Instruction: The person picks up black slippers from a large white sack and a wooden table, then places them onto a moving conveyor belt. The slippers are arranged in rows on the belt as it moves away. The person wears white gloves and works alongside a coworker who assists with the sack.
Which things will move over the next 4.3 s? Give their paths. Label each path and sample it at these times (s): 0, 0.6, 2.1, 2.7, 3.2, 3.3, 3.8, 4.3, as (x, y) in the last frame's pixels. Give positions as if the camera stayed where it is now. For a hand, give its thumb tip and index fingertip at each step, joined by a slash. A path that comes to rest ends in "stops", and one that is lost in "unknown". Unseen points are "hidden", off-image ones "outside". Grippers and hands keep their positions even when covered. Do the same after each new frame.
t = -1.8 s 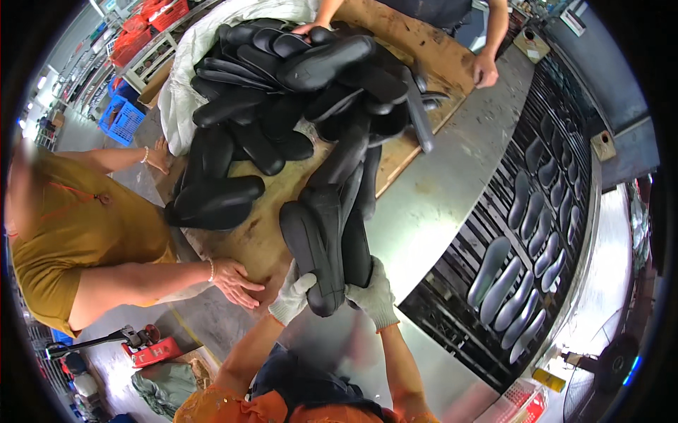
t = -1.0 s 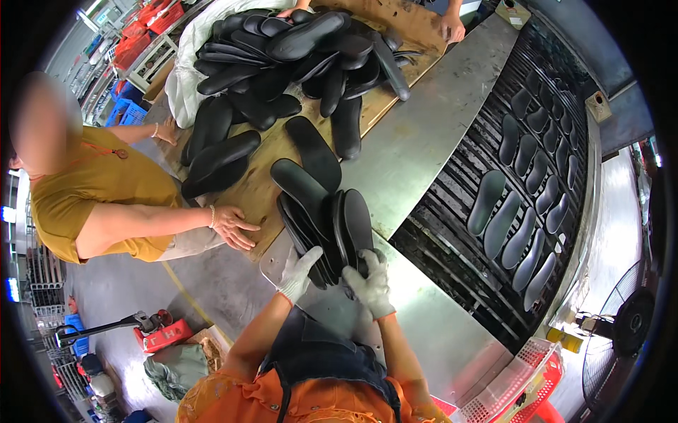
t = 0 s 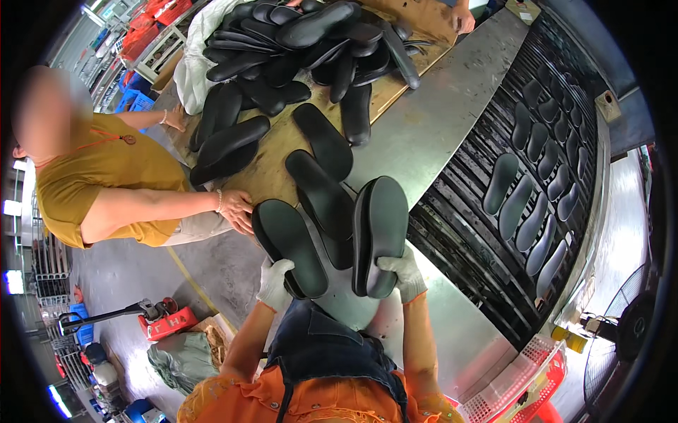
bunch of black slipper soles: (337, 241) (327, 190) (500, 260) (504, 250) (511, 228) stops
black slipper sole: (320, 194) (320, 194) (320, 194) (320, 194) (324, 221) (324, 222) (310, 186) (318, 165)
left hand: (289, 263)/(289, 248) (300, 216)/(305, 202) (453, 229)/(453, 219) (457, 221)/(447, 212) (343, 218)/(333, 202) (324, 222)/(305, 203) (312, 193)/(304, 178) (317, 164)/(310, 154)
right hand: (377, 263)/(378, 240) (351, 202)/(349, 189) (508, 301)/(511, 295) (505, 310)/(517, 309) (383, 266)/(399, 246) (355, 259)/(369, 235) (349, 133)/(365, 123) (353, 101)/(366, 88)

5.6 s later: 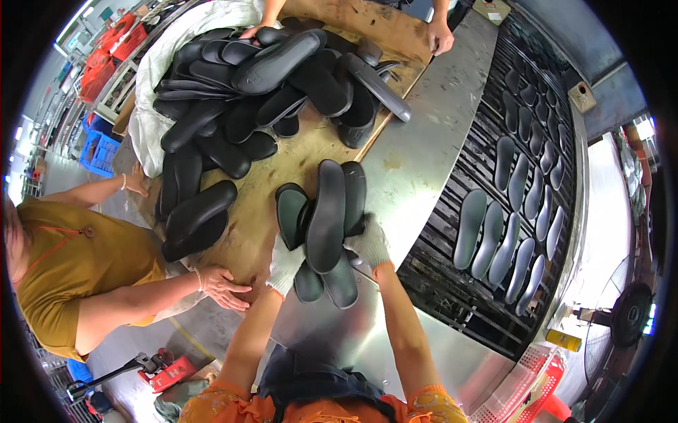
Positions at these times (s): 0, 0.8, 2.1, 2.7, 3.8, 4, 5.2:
black slipper sole: (293, 222) (309, 269) (336, 292) hidden hidden hidden hidden
bunch of black slipper soles: (329, 220) (357, 284) (388, 331) (484, 318) (508, 297) (513, 294) (514, 263)
left hand: (310, 242)/(290, 226) (320, 290)/(306, 271) (345, 312)/(333, 286) (441, 304)/(440, 281) (444, 261)/(444, 250) (444, 263)/(438, 246) (284, 160)/(273, 145)
right hand: (347, 243)/(366, 221) (383, 304)/(396, 298) (384, 336)/(382, 311) (472, 325)/(472, 310) (507, 326)/(511, 326) (503, 315)/(515, 312) (388, 196)/(399, 185)

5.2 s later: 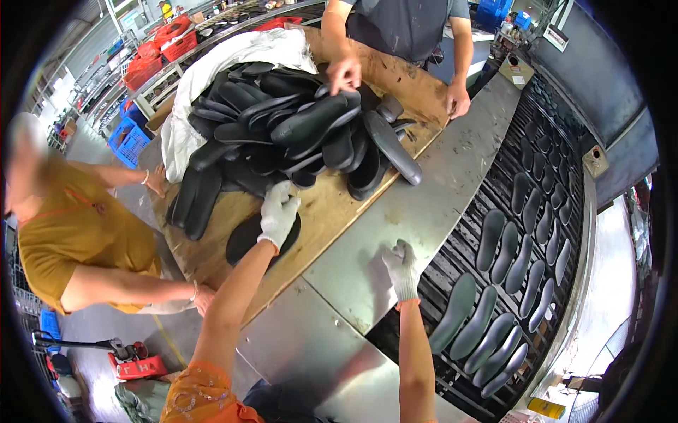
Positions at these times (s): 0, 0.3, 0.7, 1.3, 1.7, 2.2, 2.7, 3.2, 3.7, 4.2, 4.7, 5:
bunch of black slipper soles: (316, 122) (317, 126) (323, 127) (337, 226) (302, 306) (291, 319) (287, 316) (288, 360) (362, 392) (393, 409) (391, 405) (394, 402)
bunch of black slipper soles: (358, 159) (358, 159) (352, 159) (379, 217) (356, 297) stops
black slipper sole: (393, 147) (393, 147) (393, 147) (416, 191) (426, 240) stops
left hand: (293, 199)/(286, 183) (288, 141)/(278, 119) (300, 143)/(301, 127) (317, 255)/(312, 238) (278, 324)/(275, 310) (272, 321)/(273, 302) (273, 323)/(278, 305) (269, 361)/(274, 334) (324, 396)/(326, 379) (350, 390)/(349, 365) (342, 384)/(341, 365) (349, 387)/(343, 368)
right hand: (383, 250)/(396, 242) (380, 182)/(397, 183) (362, 167)/(377, 166) (395, 236)/(393, 223) (350, 331)/(363, 309) (311, 337)/(337, 320) (293, 342)/(329, 312) (308, 385)/(339, 355) (354, 398)/(384, 371) (385, 413)/(401, 404) (381, 407)/(392, 402) (374, 401)/(378, 395)

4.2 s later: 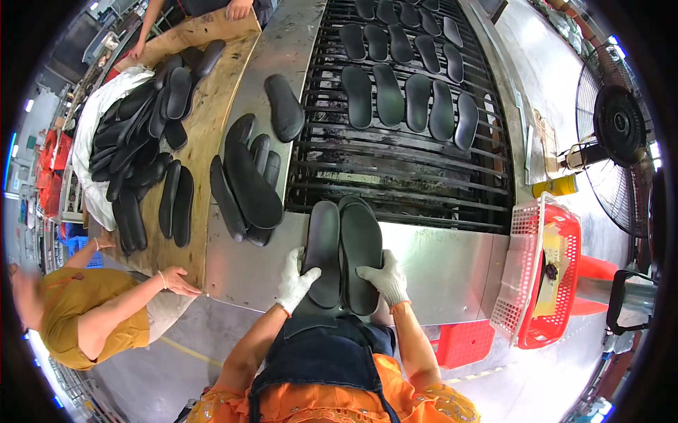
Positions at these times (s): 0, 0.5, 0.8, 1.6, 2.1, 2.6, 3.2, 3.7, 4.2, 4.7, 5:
bunch of black slipper soles: (344, 255) (348, 252) (349, 245) (425, 156) (426, 146) (411, 143) (351, 126) stops
bunch of black slipper soles: (246, 190) (246, 190) (246, 190) (246, 190) (246, 190) (246, 190) (246, 190) (246, 198) (234, 222) (230, 232) (238, 243)
left hand: (318, 270)/(301, 248) (312, 272)/(299, 255) (315, 268)/(301, 255) (362, 176)/(357, 170) (334, 170)/(330, 167) (333, 167)/(326, 160) (246, 208)/(219, 199) (237, 218)/(223, 199) (230, 242)/(228, 221) (236, 254)/(235, 229) (251, 267)/(250, 246)
right hand: (359, 270)/(377, 256) (353, 268)/(369, 259) (344, 267)/(353, 261) (439, 178)/(436, 175) (442, 186)/(466, 171) (463, 183)/(479, 174) (276, 201)/(285, 188) (262, 213)/(260, 206) (250, 242)/(246, 230) (256, 226)/(264, 217) (268, 270)/(270, 258)

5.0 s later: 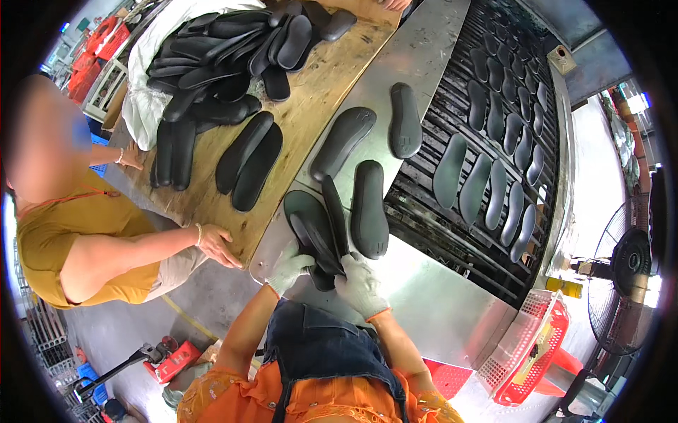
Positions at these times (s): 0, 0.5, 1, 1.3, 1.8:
bunch of black slipper soles: (317, 236) (327, 241) stops
black slipper sole: (369, 208) (369, 208) (368, 200) (381, 205) (402, 129)
right hand: (340, 275)/(345, 264) (341, 262)/(347, 255) (361, 228)/(383, 204) (378, 211)/(385, 202) (404, 131)/(411, 130)

